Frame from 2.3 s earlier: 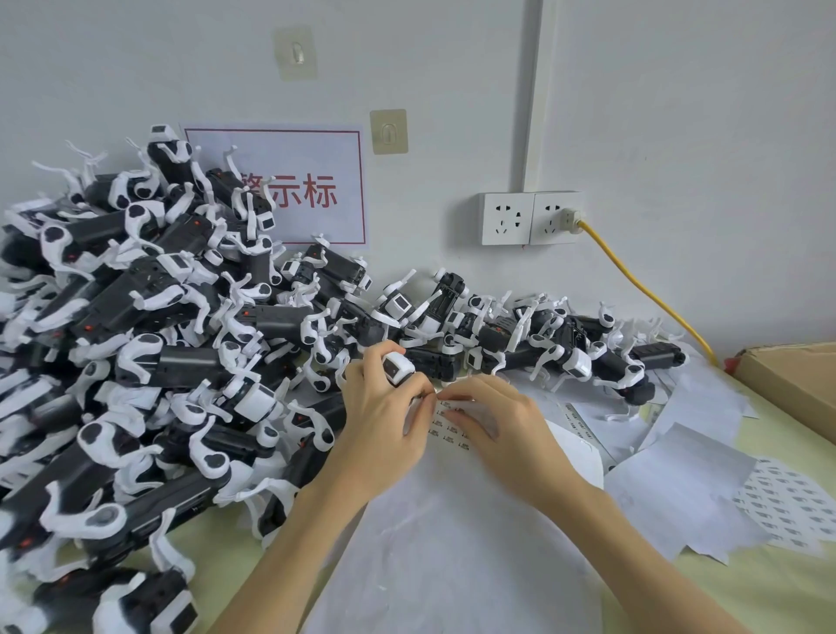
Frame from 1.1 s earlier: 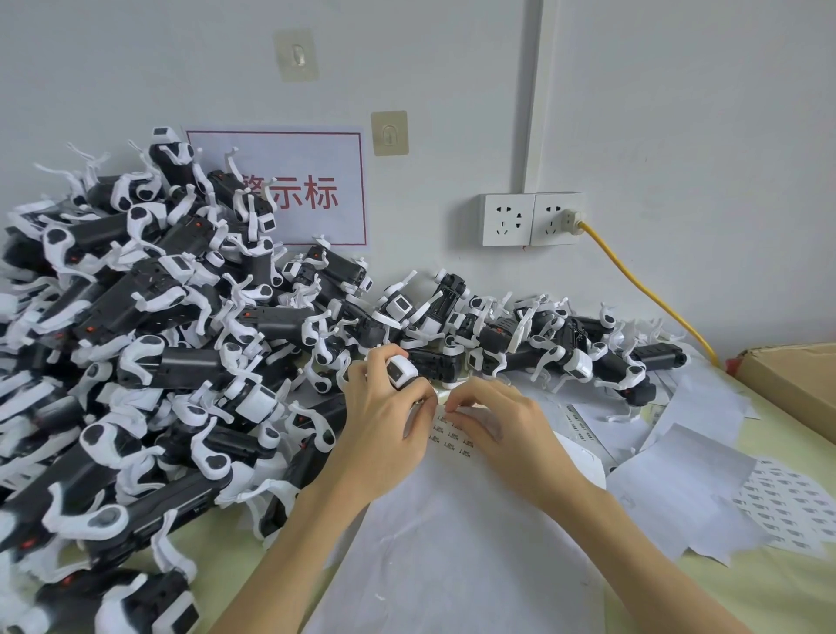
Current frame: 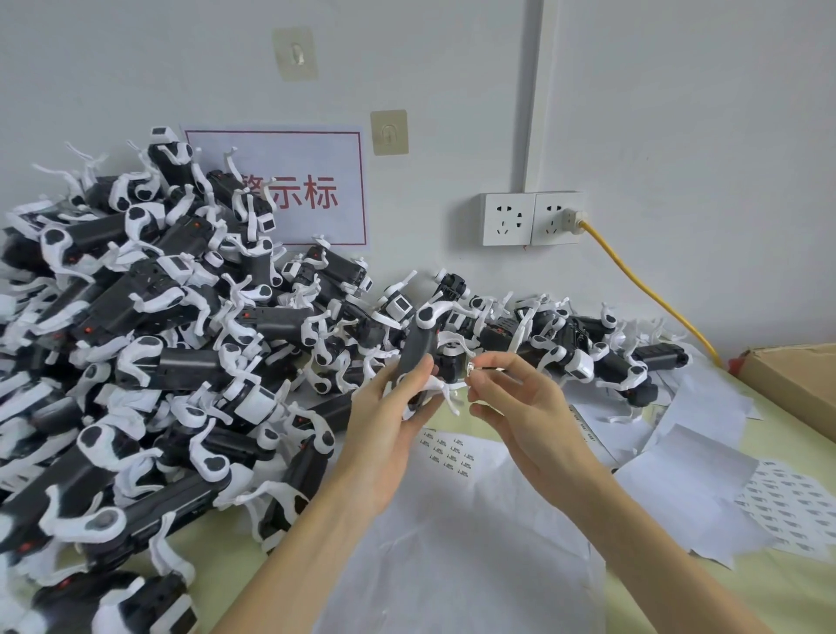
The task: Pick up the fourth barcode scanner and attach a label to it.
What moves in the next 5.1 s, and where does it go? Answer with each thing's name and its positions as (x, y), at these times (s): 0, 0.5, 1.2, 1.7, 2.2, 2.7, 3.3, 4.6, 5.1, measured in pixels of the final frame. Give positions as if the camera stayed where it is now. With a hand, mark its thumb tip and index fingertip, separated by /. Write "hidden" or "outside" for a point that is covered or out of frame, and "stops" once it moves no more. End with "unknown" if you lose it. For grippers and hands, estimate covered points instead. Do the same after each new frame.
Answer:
black and white scanner-like device: (418, 356) (445, 377) (446, 396) stops
small printed label: (470, 369) (468, 374) (460, 382) (453, 385) stops
left hand: (434, 361)/(436, 373) (488, 399)/(427, 333) (455, 412)/(445, 327) (446, 402)/(445, 328) (442, 394)/(442, 329) (445, 387)/(441, 327) (439, 394)/(441, 328) (444, 387)/(444, 330) (438, 395)/(444, 331)
right hand: (472, 379)/(469, 369) (472, 373)/(484, 350) (468, 381)/(462, 388) (461, 382)/(456, 390) (456, 381)/(455, 386) (455, 381)/(455, 386) (458, 379)/(455, 386) (456, 386)/(456, 386) (474, 376)/(468, 365)

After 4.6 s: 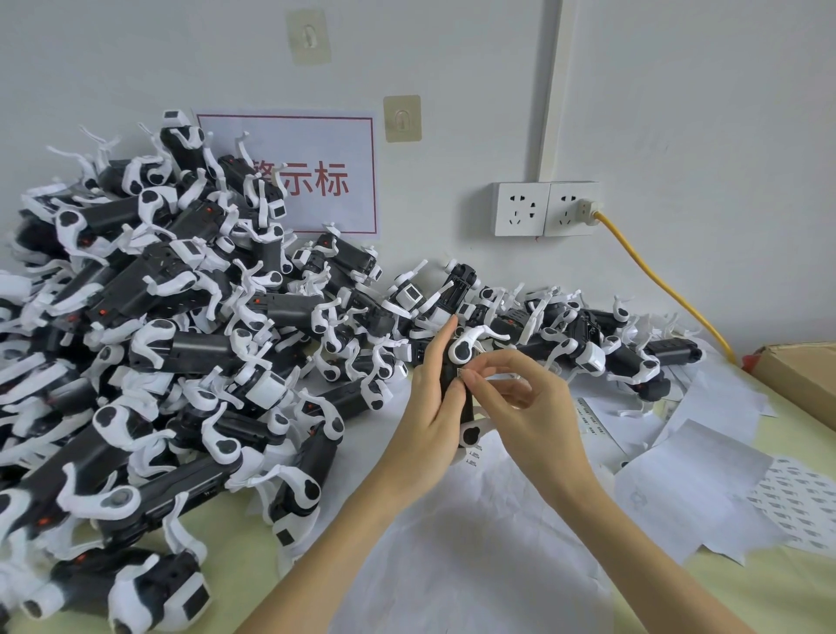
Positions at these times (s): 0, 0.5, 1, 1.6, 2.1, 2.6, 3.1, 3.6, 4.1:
black and white scanner-like device: (460, 388) (458, 390) (465, 395) (466, 397) (461, 388) (463, 394) (464, 396) (453, 385) (445, 374)
left hand: (455, 376)/(456, 319) (448, 384)/(455, 320) (451, 393)/(464, 322) (456, 391)/(467, 322) (450, 387)/(457, 314) (453, 390)/(467, 319) (454, 390)/(467, 317) (446, 382)/(460, 311) (434, 344)/(440, 357)
right hand: (467, 376)/(467, 375) (485, 366)/(480, 354) (467, 370)/(469, 356) (464, 376)/(472, 361) (484, 388)/(474, 377) (468, 375)/(467, 368) (464, 381)/(474, 373) (459, 399)/(462, 366) (478, 364)/(462, 382)

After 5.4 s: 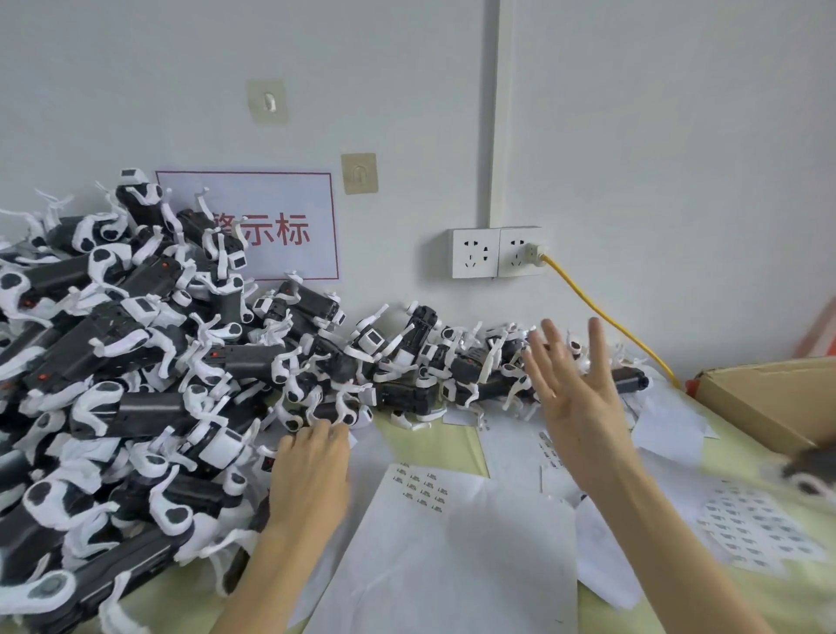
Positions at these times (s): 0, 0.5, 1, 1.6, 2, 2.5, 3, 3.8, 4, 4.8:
black and white scanner-like device: hidden (358, 412) (397, 389) (420, 393) (417, 404) (428, 418) (426, 424) stops
left hand: (347, 444)/(351, 419) (355, 417)/(359, 376) (368, 387)/(355, 353) (391, 396)/(368, 378) (391, 403)/(388, 442) (419, 451)/(406, 389) (415, 427)/(389, 371) (417, 434)/(394, 427) (440, 429)/(390, 435) (432, 434)/(414, 395)
right hand: (557, 350)/(589, 316) (448, 430)/(436, 421) (403, 456)/(430, 389) (459, 396)/(437, 408) (460, 387)/(441, 419) (481, 374)/(437, 417) (458, 409)/(449, 365) (475, 388)/(452, 378) (450, 410)/(426, 406) (425, 431)/(442, 381)

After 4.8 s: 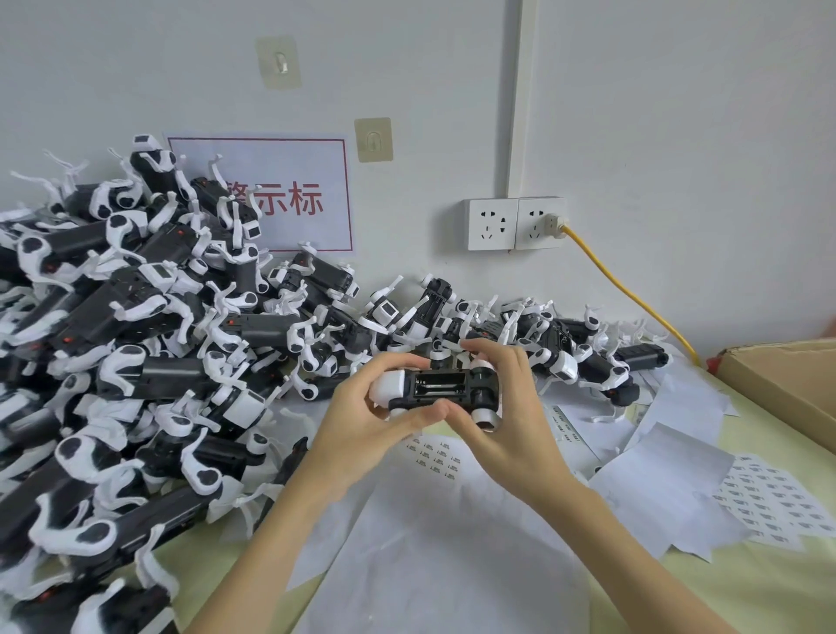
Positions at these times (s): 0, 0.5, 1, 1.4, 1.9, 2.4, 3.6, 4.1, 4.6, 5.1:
black and white scanner-like device: (438, 388) (407, 384) (381, 391) (374, 396) (385, 402) (393, 403) (392, 404) (393, 401) (396, 394) (384, 392)
white label backing sheet: (455, 540) (455, 540) (444, 543) (430, 533) (428, 528) (435, 529) (435, 531) (434, 529) (437, 546) (437, 546)
small printed label: hidden hidden hidden hidden hidden hidden hidden (424, 397) (437, 394) (446, 389)
left hand: (448, 401)/(430, 363) (406, 378)/(397, 381) (378, 393)/(399, 378) (385, 399)/(406, 415) (409, 396)/(412, 412) (420, 394)/(416, 422) (412, 393)/(416, 408) (412, 394)/(416, 409) (387, 381)/(402, 395) (391, 408)/(392, 399)
right hand: (441, 399)/(459, 350) (461, 396)/(452, 380) (440, 451)/(439, 439) (447, 421)/(433, 406) (448, 420)/(434, 399) (439, 415)/(435, 401) (440, 415)/(423, 392) (439, 414)/(425, 395) (443, 402)/(439, 397) (450, 397)/(448, 387)

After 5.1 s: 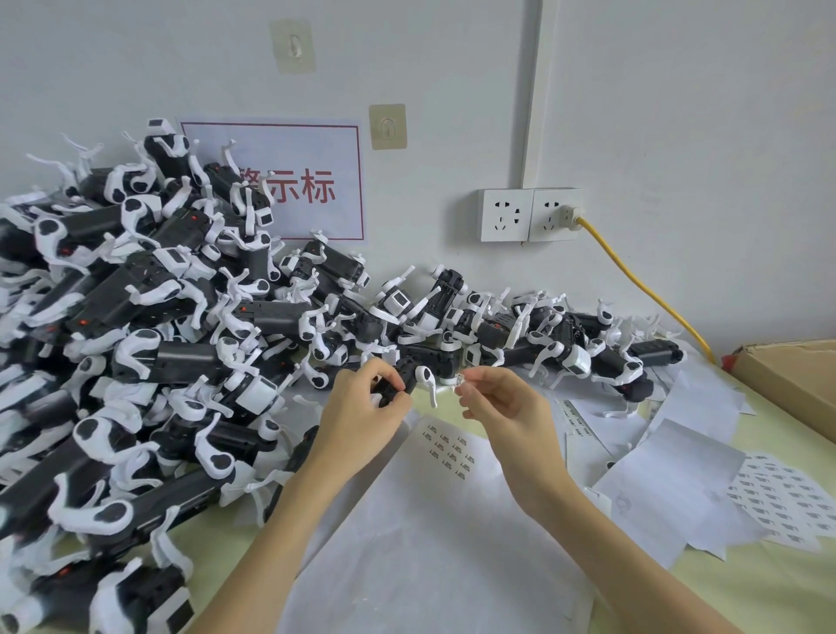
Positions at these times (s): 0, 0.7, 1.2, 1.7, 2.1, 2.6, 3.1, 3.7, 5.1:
black and white scanner-like device: (396, 382) (411, 365) (442, 397) (442, 398) (443, 401) stops
small printed label: (458, 380) (473, 363) (455, 376) (458, 377) (457, 379) stops
left hand: (403, 398)/(404, 389) (418, 383)/(405, 309) (440, 399)/(442, 339) (438, 392)/(442, 339) (443, 396)/(447, 339) (448, 398)/(446, 343) (452, 393)/(448, 343) (460, 386)/(448, 340) (446, 390)/(453, 351)
right hand: (462, 388)/(461, 378) (478, 365)/(472, 366) (462, 380)/(475, 352) (466, 373)/(457, 381) (465, 377)/(454, 386) (463, 380)/(454, 383) (463, 380)/(453, 385) (462, 380)/(452, 384) (465, 380)/(468, 376)

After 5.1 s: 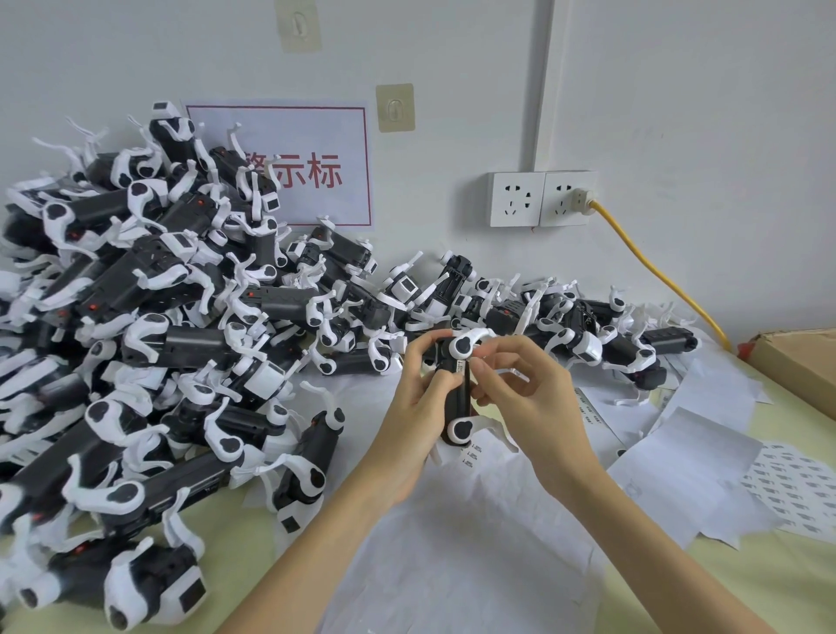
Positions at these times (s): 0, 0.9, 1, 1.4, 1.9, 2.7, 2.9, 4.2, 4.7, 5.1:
black and white scanner-like device: (455, 390) (456, 391) (455, 391) (456, 392) (452, 392) (448, 395) (449, 396) (457, 386) (444, 348) (443, 354)
left hand: (454, 376)/(461, 337) (454, 382)/(461, 335) (454, 381)/(461, 335) (454, 383)/(461, 338) (448, 376)/(463, 336) (441, 376)/(470, 344) (440, 375)/(471, 345) (458, 355)/(463, 353) (430, 349)/(416, 331) (432, 395)/(411, 344)
right hand: (473, 365)/(476, 361) (473, 365)/(480, 360) (478, 365)/(479, 361) (470, 368)/(481, 364) (462, 368)/(509, 393) (452, 378)/(440, 378) (452, 378)/(440, 377) (486, 345)/(439, 371) (485, 352)/(467, 361) (488, 370)/(486, 316)

